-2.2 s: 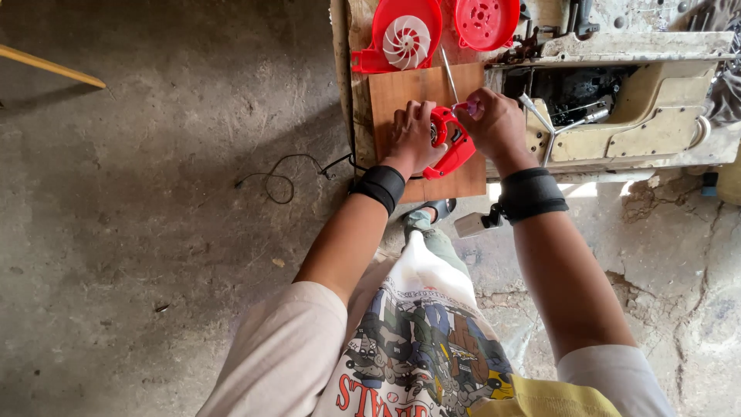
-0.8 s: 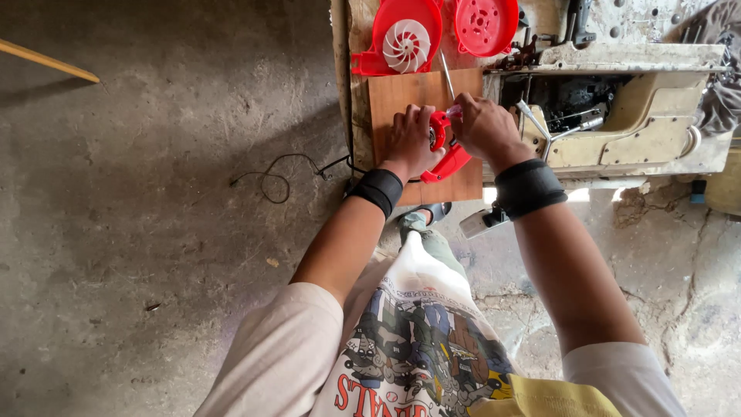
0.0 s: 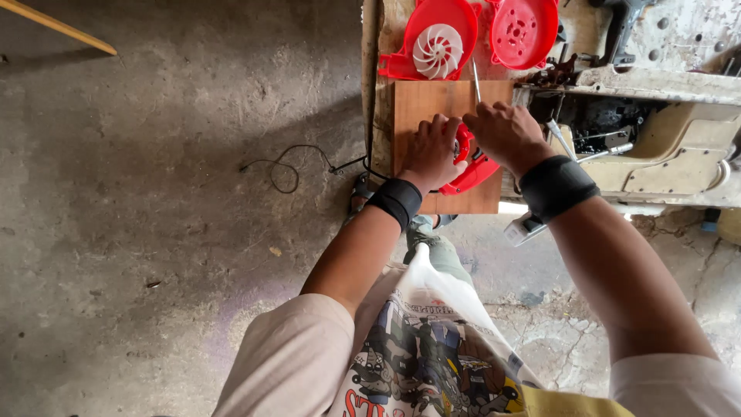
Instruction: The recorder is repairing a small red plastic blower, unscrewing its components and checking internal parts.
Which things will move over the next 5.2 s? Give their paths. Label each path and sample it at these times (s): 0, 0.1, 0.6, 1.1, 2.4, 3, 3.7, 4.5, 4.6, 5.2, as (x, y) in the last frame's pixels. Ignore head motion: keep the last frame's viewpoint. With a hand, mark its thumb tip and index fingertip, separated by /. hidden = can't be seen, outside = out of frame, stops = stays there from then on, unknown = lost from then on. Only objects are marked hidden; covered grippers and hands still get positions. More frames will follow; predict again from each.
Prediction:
pink-handled screwdriver: hidden hidden hidden hidden (481, 126) (492, 127) (491, 130) (496, 125) (493, 127) (489, 129)
right hand: (476, 130)/(474, 122) (478, 130)/(475, 121) (468, 129)/(478, 124) (472, 137)/(461, 121) (477, 126)/(484, 121) (481, 131)/(495, 124) (479, 127)/(496, 137) (487, 130)/(500, 121) (484, 131)/(497, 122) (483, 129)/(492, 124)

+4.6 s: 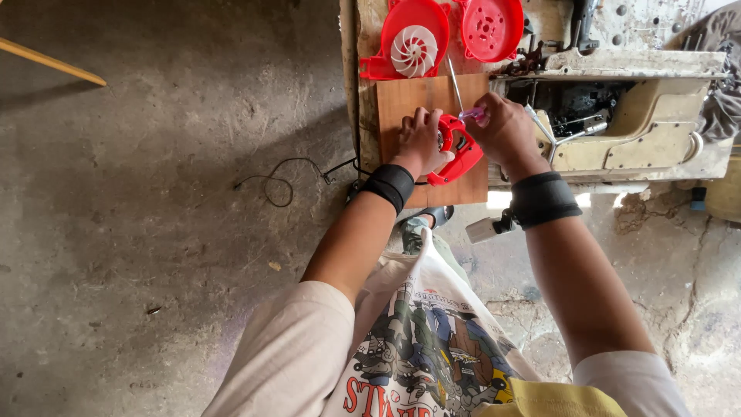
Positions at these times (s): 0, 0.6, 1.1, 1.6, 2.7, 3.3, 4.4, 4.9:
right hand: (466, 119)/(478, 110) (465, 118)/(473, 113) (465, 118)/(479, 117) (464, 112)/(483, 128) (464, 115)/(482, 116) (469, 115)/(475, 106) (464, 121)/(481, 117) (462, 108)/(477, 118)

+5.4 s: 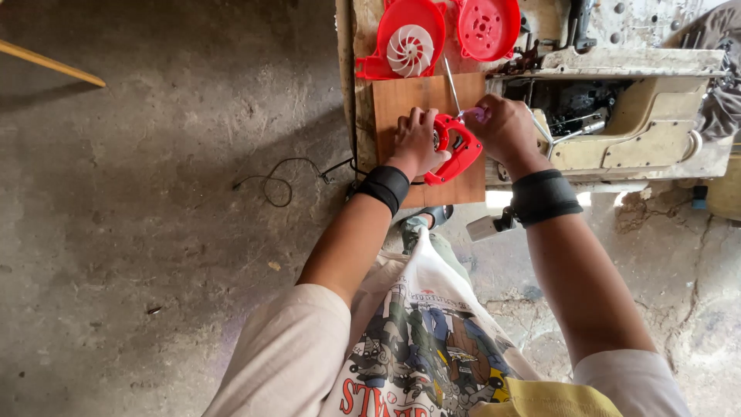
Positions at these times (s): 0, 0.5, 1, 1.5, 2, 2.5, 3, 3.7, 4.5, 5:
right hand: (466, 115)/(479, 111) (462, 110)/(481, 122) (464, 108)/(483, 128) (466, 121)/(470, 112) (462, 117)/(477, 116) (463, 112)/(480, 121) (462, 118)/(469, 107) (457, 113)/(477, 119) (461, 117)/(475, 116) (462, 118)/(462, 113)

